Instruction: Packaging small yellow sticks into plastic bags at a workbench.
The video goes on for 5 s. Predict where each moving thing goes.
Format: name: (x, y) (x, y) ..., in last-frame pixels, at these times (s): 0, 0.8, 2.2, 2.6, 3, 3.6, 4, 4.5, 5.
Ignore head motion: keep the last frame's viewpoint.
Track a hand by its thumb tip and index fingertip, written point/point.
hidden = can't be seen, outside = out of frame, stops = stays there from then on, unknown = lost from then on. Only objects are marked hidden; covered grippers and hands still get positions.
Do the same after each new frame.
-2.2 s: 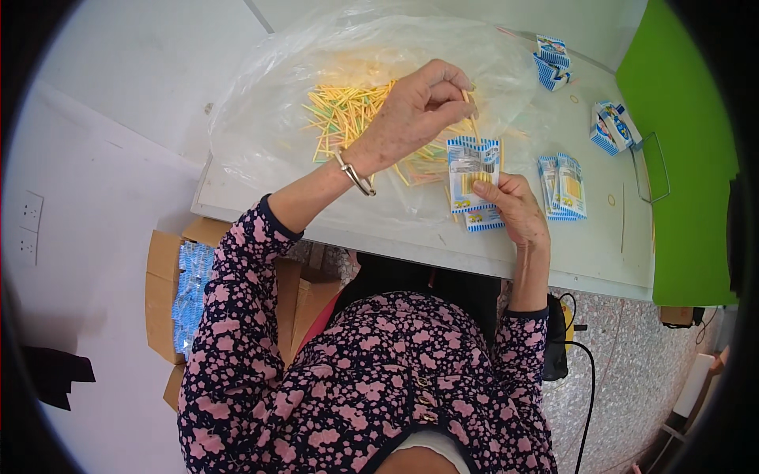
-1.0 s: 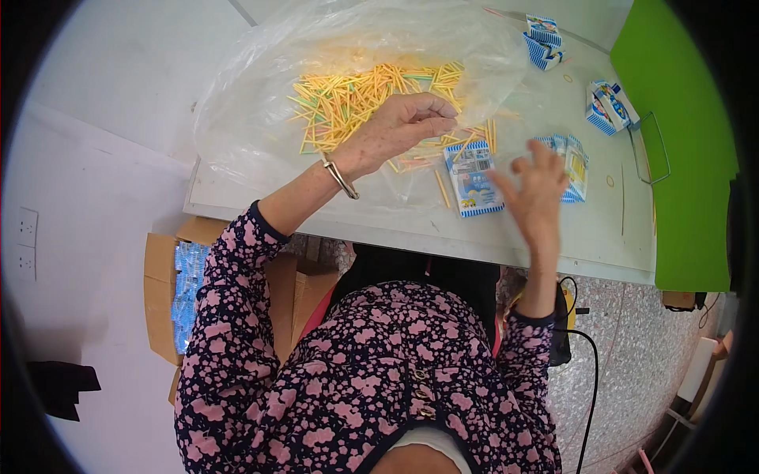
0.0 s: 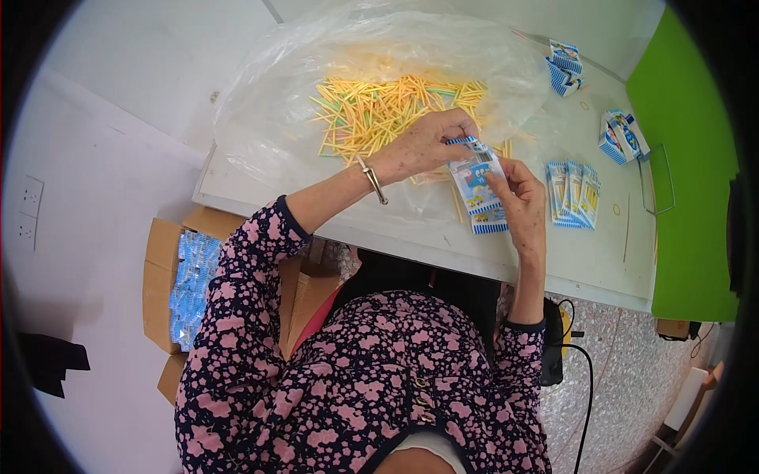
blue and white plastic bag: (478, 175) (449, 191) (410, 206) (410, 205) (408, 193) (472, 108) (470, 104) (469, 100) (474, 93)
bunch of yellow sticks: hidden hidden hidden (365, 107) (364, 79) (432, 104) stops
left hand: (473, 157)/(473, 143) (444, 146)/(435, 142) (374, 137)/(369, 123) (367, 120)/(371, 113) (368, 91)/(361, 92) (446, 102)/(445, 98) (445, 104)/(443, 97) (439, 102)/(441, 97) (437, 97)/(448, 94)
right hand: (492, 175)/(494, 162) (462, 185)/(467, 195) (420, 198)/(428, 196) (421, 197)/(428, 194) (419, 188)/(420, 183) (468, 111)/(458, 102) (471, 108)/(457, 99) (469, 104)/(454, 94) (473, 102)/(458, 92)

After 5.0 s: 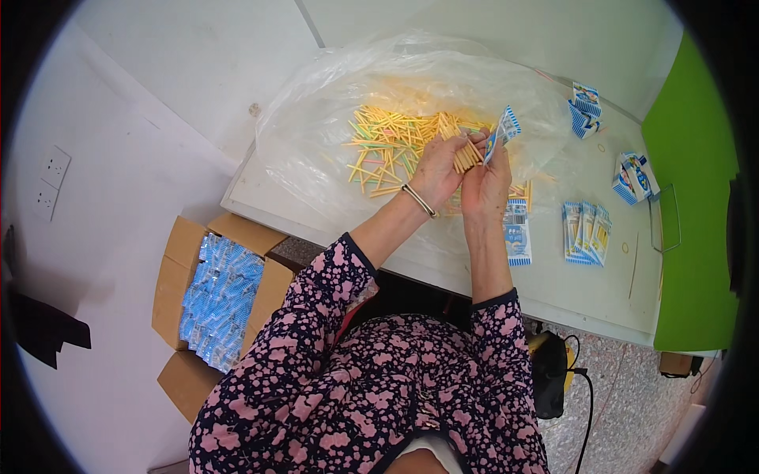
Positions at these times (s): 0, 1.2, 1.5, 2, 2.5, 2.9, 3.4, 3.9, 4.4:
blue and white plastic bag: (502, 134) (492, 199) (496, 202) (499, 213) (503, 210) (501, 204) (516, 192) (546, 192) (546, 194)
bunch of yellow sticks: (459, 142) (472, 115) (487, 131) (495, 150) (502, 165) (501, 205) (516, 198) (541, 199) (541, 201)
left hand: (467, 135)/(478, 132) (476, 98)/(489, 114) (490, 115)/(505, 134) (506, 147)/(512, 157) (502, 156)/(512, 161) (512, 171)/(517, 160) (513, 179)/(514, 149) (513, 182)/(515, 163) (472, 250)/(485, 246)
right hand: (500, 141)/(486, 130) (500, 193)/(492, 200) (501, 199)/(492, 200) (501, 205)/(493, 206) (509, 199)/(500, 194) (507, 194)/(498, 190) (514, 198)/(506, 189) (542, 196)/(532, 188) (543, 198)/(532, 189)

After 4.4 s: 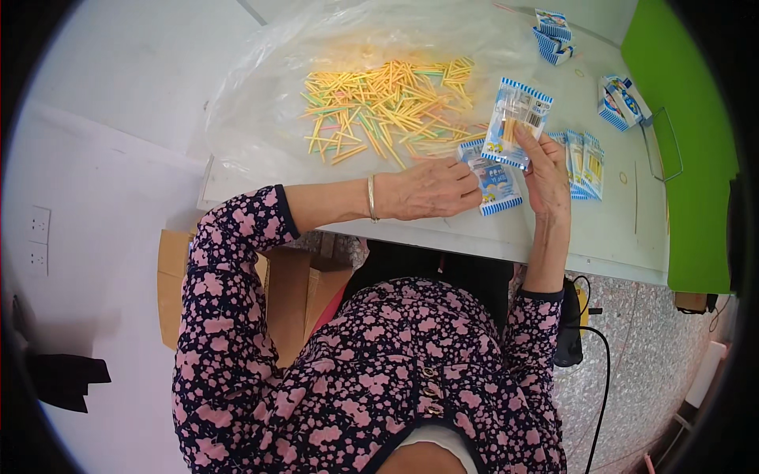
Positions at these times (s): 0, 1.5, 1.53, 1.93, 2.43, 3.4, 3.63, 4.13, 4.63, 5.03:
blue and white plastic bag: (517, 123) (481, 150) (479, 150) (496, 146) (595, 165) stops
blue and white plastic bag: (493, 180) (493, 180) (493, 180) (493, 180) (493, 180) (487, 161) (473, 160) (459, 166) (405, 180) (399, 192)
bunch of yellow sticks: (512, 132) (480, 158) (478, 158) (494, 155) (595, 171) stops
left hand: (452, 200)/(465, 193) (477, 104)/(484, 109) (478, 104)/(486, 111) (486, 132)/(484, 108) (476, 150)/(481, 134) (485, 149)/(480, 131) (477, 142)/(468, 135) (449, 139)/(447, 135) (394, 102)/(411, 87) (393, 133)/(413, 98)
right hand: (519, 130)/(506, 123) (484, 156)/(472, 155) (484, 157)/(471, 154) (496, 151)/(482, 149) (597, 164)/(607, 162) (501, 153)/(507, 144) (489, 152)/(491, 138) (466, 153)/(466, 159) (416, 166)/(418, 159) (411, 182)/(413, 174)

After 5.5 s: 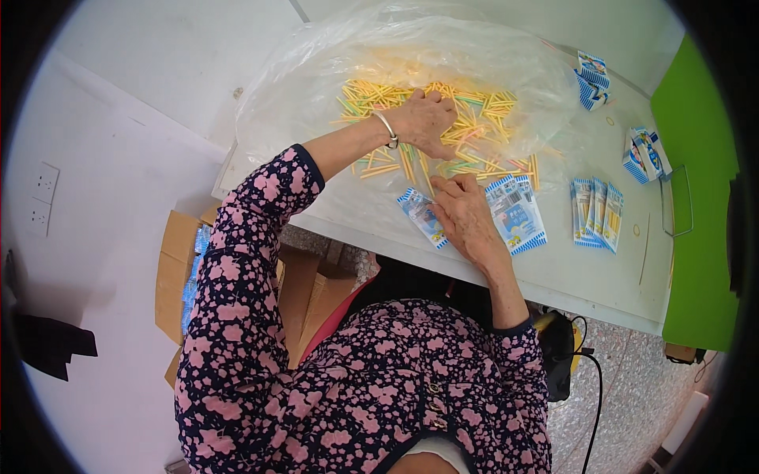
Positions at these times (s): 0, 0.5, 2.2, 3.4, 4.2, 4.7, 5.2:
blue and white plastic bag: (423, 218) (424, 219) (426, 216) (494, 120) (496, 114) (481, 135) (484, 117)
bunch of yellow sticks: hidden hidden (427, 114) (454, 103) (456, 102) (415, 75) (451, 121)
left hand: (444, 154)/(442, 121) (449, 151)/(451, 119) (423, 129)/(422, 117) (463, 91)/(464, 98) (466, 98)/(474, 103) (419, 59)/(433, 69) (452, 105)/(467, 110)
right hand: (437, 209)/(440, 203) (436, 211)/(440, 207) (437, 208)/(438, 202) (488, 116)/(478, 105) (490, 115)/(481, 106) (490, 130)/(484, 132) (499, 119)/(484, 126)

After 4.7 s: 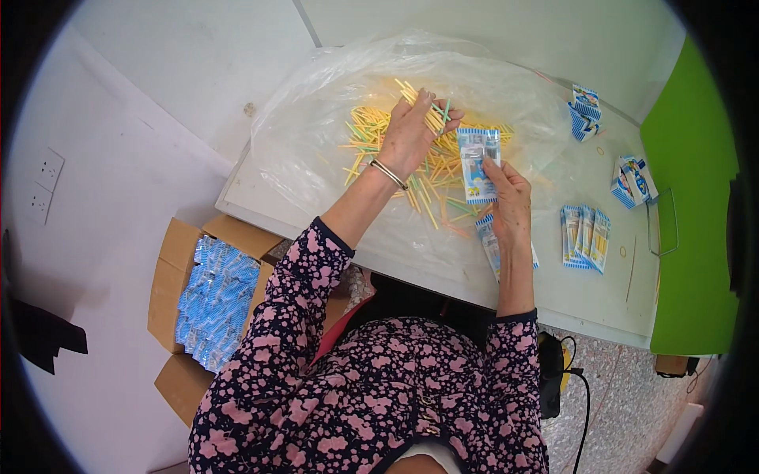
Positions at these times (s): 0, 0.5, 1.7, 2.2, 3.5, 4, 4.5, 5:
blue and white plastic bag: (480, 165) (484, 149) (484, 198) (489, 208) (494, 193) (501, 198) (559, 197) (596, 234)
bunch of yellow sticks: (423, 107) (454, 151) (455, 122) (481, 142) (493, 201) (499, 206) (557, 205) (582, 226)
left hand: (428, 92)/(441, 102) (455, 136)/(468, 141) (461, 107)/(476, 126) (495, 138)/(503, 164) (497, 176)/(506, 153) (506, 187)/(514, 164) (510, 171)/(506, 146) (499, 175)/(501, 164)
right hand: (489, 160)/(483, 162) (497, 151)/(484, 156) (494, 196)/(488, 207) (494, 202)/(489, 215) (498, 202)/(489, 192) (502, 207)/(493, 200) (563, 208)/(557, 201) (579, 224)/(592, 223)

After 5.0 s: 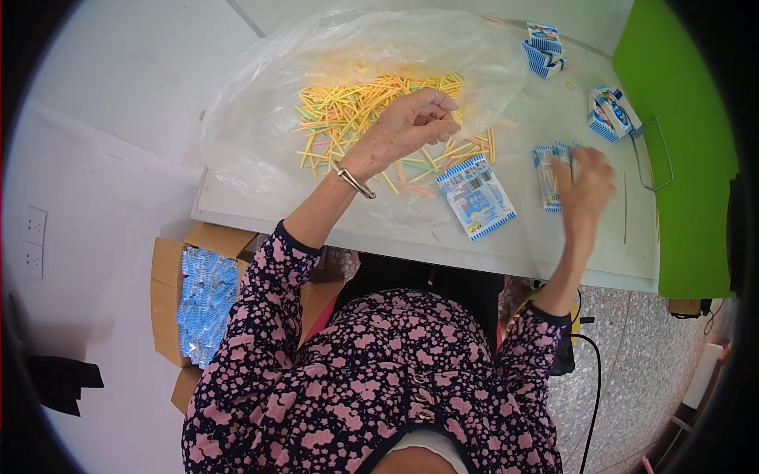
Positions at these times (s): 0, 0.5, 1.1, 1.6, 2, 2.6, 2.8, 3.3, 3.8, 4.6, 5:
blue and white plastic bag: (476, 197) (481, 192) (483, 176) (432, 170) (415, 157) (369, 219) stops
bunch of yellow sticks: (562, 168) (588, 185) stops
left hand: (454, 126)/(457, 114) (442, 120)/(443, 113) (479, 157)/(479, 148) (436, 143)/(436, 138) (400, 110)/(403, 110) (353, 168)/(351, 144) (338, 152)/(335, 133) (327, 153)/(316, 133) (317, 140)/(314, 135) (308, 148)/(318, 117) (318, 120)/(324, 103)
right hand: (560, 167)/(575, 164) (504, 179)/(509, 176) (509, 164)/(511, 163) (460, 158)/(464, 164) (445, 154)/(449, 160) (394, 211)/(393, 202) (394, 213)/(395, 205) stops

